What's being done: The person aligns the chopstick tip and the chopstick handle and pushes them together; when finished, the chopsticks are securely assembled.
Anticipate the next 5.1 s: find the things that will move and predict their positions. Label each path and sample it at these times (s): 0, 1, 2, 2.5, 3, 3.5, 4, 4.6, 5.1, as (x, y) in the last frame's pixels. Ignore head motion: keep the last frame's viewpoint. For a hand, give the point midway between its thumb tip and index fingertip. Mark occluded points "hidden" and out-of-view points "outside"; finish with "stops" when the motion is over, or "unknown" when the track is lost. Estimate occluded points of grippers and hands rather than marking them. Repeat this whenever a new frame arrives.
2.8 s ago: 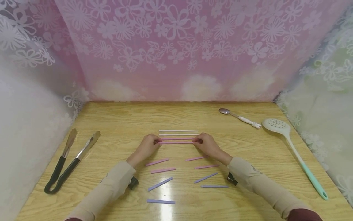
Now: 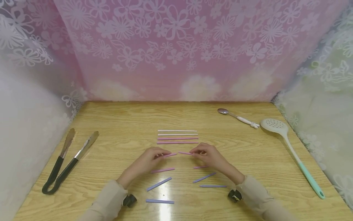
pink chopstick handle: (166, 157) (169, 158) (169, 158) (170, 158) (171, 159) (169, 156) (167, 152) (167, 148) (167, 149)
left hand: (172, 156) (175, 157) (175, 158) (176, 159) (177, 160) (173, 156) (168, 152) (168, 148) (168, 148)

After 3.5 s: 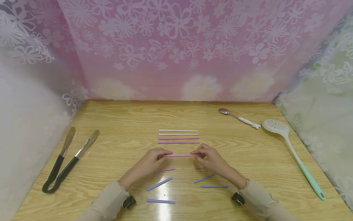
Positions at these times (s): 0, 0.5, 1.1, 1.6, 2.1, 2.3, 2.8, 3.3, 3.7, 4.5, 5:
pink chopstick handle: (170, 156) (168, 152) (168, 148) stops
pink chopstick tip: (192, 155) (190, 152) (190, 148) stops
pink chopstick tip: (202, 168) (202, 168) (202, 168) (202, 168) (202, 168) (202, 168) (202, 168) (202, 168) (202, 168) (210, 167) (210, 167)
left hand: (174, 155) (169, 152) (169, 148) (169, 148) (168, 148) (168, 148) (168, 148) (165, 153) (166, 162) (168, 169) (168, 170)
right hand: (198, 156) (197, 153) (196, 149) (196, 148) (197, 148) (196, 148) (196, 147) (204, 153) (207, 162) (209, 166) (210, 166)

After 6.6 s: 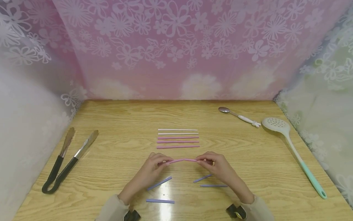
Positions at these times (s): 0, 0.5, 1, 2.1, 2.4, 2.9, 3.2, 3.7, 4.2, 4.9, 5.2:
pink chopstick handle: (172, 162) (173, 164) (172, 164) (169, 154) stops
pink chopstick tip: (195, 161) (195, 162) (195, 164) (193, 154) (191, 152) stops
left hand: (175, 163) (177, 164) (177, 165) (168, 154) (167, 153) (166, 152) (165, 152) (165, 152) (163, 159) (168, 178) (169, 181)
right hand: (200, 162) (197, 164) (197, 165) (200, 154) (198, 152) (198, 152) (198, 152) (198, 151) (204, 157) (208, 175) (207, 177)

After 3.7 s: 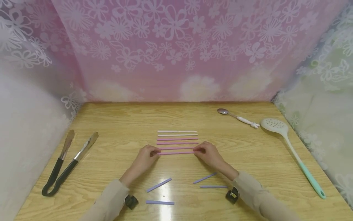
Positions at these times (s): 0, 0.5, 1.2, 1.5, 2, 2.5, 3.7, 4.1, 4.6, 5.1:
blue chopstick handle: (159, 185) (159, 185) (159, 185) (160, 184) (159, 184) (164, 176) (169, 177) (170, 175) (170, 170) (166, 161)
blue chopstick tip: (205, 179) (205, 179) (205, 179) (205, 178) (205, 178) (197, 173) (193, 175) (194, 173) (194, 169) (190, 160)
left hand: (164, 153) (163, 160) (167, 179) (169, 182) (169, 183) (172, 175) (177, 177) (178, 175) (174, 171) (166, 162)
right hand: (198, 152) (204, 158) (207, 175) (206, 177) (207, 179) (201, 173) (194, 176) (195, 175) (196, 170) (197, 161)

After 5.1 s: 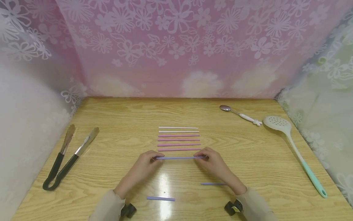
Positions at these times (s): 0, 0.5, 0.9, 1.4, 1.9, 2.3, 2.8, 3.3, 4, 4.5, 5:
blue chopstick handle: (161, 199) (161, 199) (161, 199) (161, 199) (161, 199) (161, 199) (161, 199) (161, 199) (161, 197) (166, 184) (169, 182)
blue chopstick tip: (215, 184) (215, 184) (215, 184) (215, 184) (215, 184) (215, 184) (215, 184) (215, 184) (217, 183) (209, 180) (198, 183)
left hand: (168, 159) (167, 156) (166, 156) (166, 156) (165, 156) (164, 167) (165, 183) (168, 193) (169, 198) (173, 185) (176, 181)
right hand: (199, 158) (197, 155) (197, 155) (197, 155) (198, 155) (204, 164) (210, 178) (210, 182) (211, 184) (204, 181) (194, 183)

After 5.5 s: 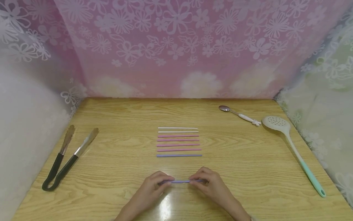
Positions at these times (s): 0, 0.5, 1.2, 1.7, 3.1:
blue chopstick handle: (170, 182) (171, 180) (172, 180) (169, 169) (168, 161)
blue chopstick tip: (195, 181) (195, 180) (195, 180) (194, 169) (192, 160)
left hand: (176, 181) (178, 180) (178, 180) (171, 169) (165, 162)
right hand: (193, 183) (193, 182) (193, 182) (197, 171) (197, 160)

